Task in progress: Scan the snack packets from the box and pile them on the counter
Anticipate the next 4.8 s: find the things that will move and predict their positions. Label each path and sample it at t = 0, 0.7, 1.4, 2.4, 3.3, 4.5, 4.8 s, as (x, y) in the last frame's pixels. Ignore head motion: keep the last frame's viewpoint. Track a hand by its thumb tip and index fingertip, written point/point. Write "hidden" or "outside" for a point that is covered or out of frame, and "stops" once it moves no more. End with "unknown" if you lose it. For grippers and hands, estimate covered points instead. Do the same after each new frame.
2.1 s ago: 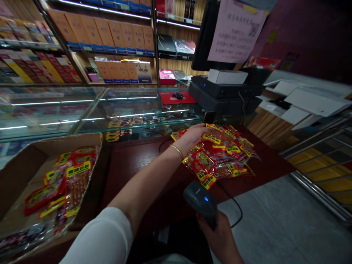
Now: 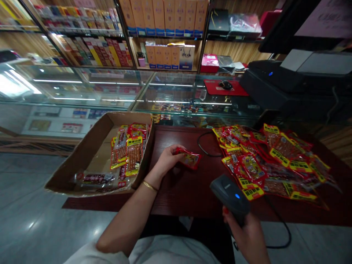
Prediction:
black handheld barcode scanner: (230, 196) (219, 196) (217, 199) (235, 198) (227, 194) (216, 195) (217, 194)
red snack packet: (188, 158) (187, 159) (179, 164) (235, 135) stops
clear packet with dark snack stick: (122, 137) (122, 137) (122, 137) (122, 137) hidden (193, 150) (192, 144)
left hand: (185, 157)/(186, 151) (184, 157)/(186, 149) (181, 155)/(182, 152) (239, 153)/(241, 142) unknown
right hand: (225, 209)/(223, 208) (216, 210)/(214, 206) (215, 213)/(211, 206) (234, 213)/(230, 210) (222, 207)/(222, 206) (214, 209)/(212, 204) (217, 208)/(214, 201)

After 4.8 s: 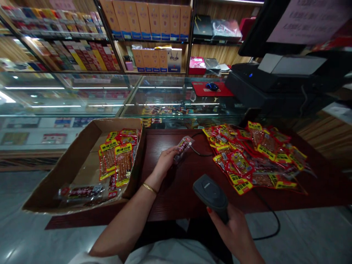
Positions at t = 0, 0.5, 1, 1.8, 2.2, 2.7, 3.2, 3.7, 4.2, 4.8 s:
black handheld barcode scanner: (211, 194) (229, 197) (223, 196) (213, 194) (221, 193) (216, 192) (214, 192) (217, 198) (220, 196) (232, 198)
clear packet with dark snack stick: (183, 147) (229, 129) (225, 129) stops
yellow-edged spicy strip packet: (124, 164) (124, 164) (124, 164) (120, 149) (188, 155) (173, 150) (183, 157) (182, 161) (186, 153) (236, 128)
left hand: (181, 152)/(184, 148) (229, 129)/(230, 130) (122, 158)/(127, 154) (124, 156)/(123, 145) (188, 155)/(192, 150) (172, 143)/(180, 150) (183, 156)/(188, 156) (183, 161)/(186, 163) (187, 155)/(189, 150) (222, 140)/(222, 133)
right hand: (210, 208)/(208, 201) (227, 210)/(223, 205) unknown

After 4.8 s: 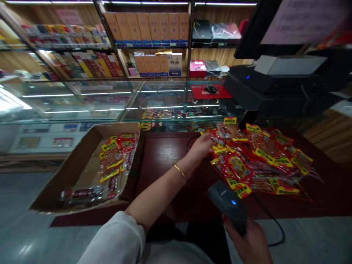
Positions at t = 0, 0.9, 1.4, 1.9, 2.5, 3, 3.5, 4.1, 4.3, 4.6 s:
black handheld barcode scanner: (228, 203) (209, 198) (218, 198) (210, 200) (211, 199) (217, 199) (229, 203) (209, 197) (211, 197) (216, 197)
yellow-edged spicy strip packet: (112, 154) (111, 153) (181, 149) (183, 152) (183, 153) (191, 147) (239, 131) stops
yellow-edged spicy strip packet: (107, 169) (107, 169) (107, 169) (107, 169) (107, 169) (107, 169) (107, 169) (102, 166) (104, 158) (115, 137)
left hand: (217, 143)/(218, 136) (116, 159)/(110, 138) (178, 161)/(182, 147) (177, 156)/(179, 149) (177, 157)/(181, 152) (189, 149)/(190, 145) (218, 149)/(219, 141) (108, 174)/(102, 169) (108, 164)/(99, 160) (117, 157)/(122, 142)
right hand: (225, 216)/(223, 213) (206, 216)/(207, 211) (212, 213)/(214, 211) (206, 217)/(206, 211) (207, 215)/(207, 206) (216, 212)/(213, 204) (225, 217)/(225, 215) (204, 213)/(206, 210) (206, 212)/(208, 210) (210, 211)/(211, 207)

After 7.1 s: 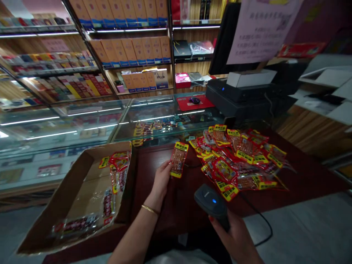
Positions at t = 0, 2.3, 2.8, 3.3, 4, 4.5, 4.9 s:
black handheld barcode scanner: (211, 202) (204, 193) (194, 198) (196, 198) (209, 196) (197, 192) (198, 191)
yellow-edged spicy strip packet: (179, 159) (220, 138) stops
clear packet with dark snack stick: (76, 224) (164, 181) (165, 184) (164, 188) (193, 159) stops
clear packet with dark snack stick: (108, 206) (108, 206) (108, 206) (108, 206) (108, 206) (109, 201) (94, 184)
left hand: (176, 163)/(176, 160) (168, 185)/(170, 174) (166, 194)/(170, 176) (168, 189)/(172, 173) (175, 174)/(178, 163) (110, 206)/(101, 203) (99, 191)/(98, 182)
right hand: (211, 216)/(208, 207) (202, 208)/(202, 203) (195, 212)/(193, 204) (198, 210)/(196, 203) (205, 210)/(206, 208) (193, 206)/(195, 201) (196, 204)/(196, 197)

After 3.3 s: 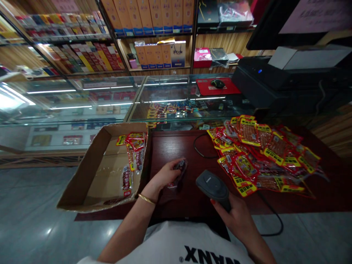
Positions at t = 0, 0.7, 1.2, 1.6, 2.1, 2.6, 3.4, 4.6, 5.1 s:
black handheld barcode scanner: (213, 188) (227, 189) (215, 183) (215, 182) (219, 186) (218, 189) (229, 193) (216, 185) (215, 184)
clear packet with dark snack stick: (178, 172) (208, 148) stops
clear packet with dark snack stick: (127, 180) (127, 180) (127, 175) (115, 159) (182, 171) (180, 175) (212, 146) (217, 157) (217, 157)
clear packet with dark snack stick: (112, 201) hidden hidden hidden hidden hidden hidden hidden (118, 195)
left hand: (184, 174)/(187, 160) (194, 162)/(198, 151) (129, 180)/(121, 176) (121, 166)/(118, 158) (190, 174)/(192, 163) (182, 178)/(188, 164) (220, 151)/(222, 143) unknown
right hand: (215, 200)/(211, 192) (222, 202)/(222, 199) (211, 196)/(211, 190) (213, 194)/(212, 187) (217, 199)/(214, 191) (218, 201)/(214, 192) (228, 205)/(224, 195) (214, 199)/(213, 197) (213, 197)/(211, 193)

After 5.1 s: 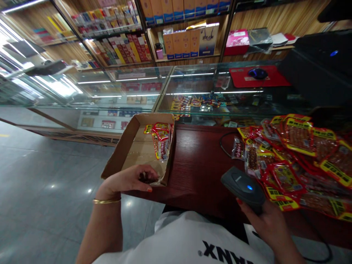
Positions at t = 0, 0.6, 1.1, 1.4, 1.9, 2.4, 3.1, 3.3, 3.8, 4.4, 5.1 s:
black handheld barcode scanner: (243, 188) (248, 190) (248, 190) (250, 192) (243, 194) (248, 197) (272, 207) (267, 204) (239, 190) (243, 190) (235, 198)
clear packet with dark snack stick: (146, 177) (149, 173) (151, 159) (189, 164) (197, 165) (196, 168) (262, 157) (259, 164) stops
clear packet with dark snack stick: (164, 149) (164, 149) (164, 149) (164, 149) (164, 149) (164, 149) (164, 149) (164, 149) (164, 149) (162, 137) (199, 154)
left hand: (154, 191)/(156, 181) (158, 180)/(158, 173) (157, 152)/(156, 144) (187, 153)/(200, 152) (200, 171)/(204, 157) (203, 169)/(204, 157) (262, 161)/(269, 149) (251, 165)/(255, 154) (162, 144)/(156, 144) (165, 144)/(164, 136) (198, 157)/(200, 149)
right hand: (240, 201)/(238, 196) (243, 204)/(240, 201) (244, 202)/(241, 199) (246, 205)/(243, 200) (244, 208)/(239, 200) (248, 210)/(242, 202) (269, 220)/(263, 211) (267, 221)/(262, 214) (237, 203)/(234, 194) (240, 203)/(238, 194) (237, 212)/(232, 204)

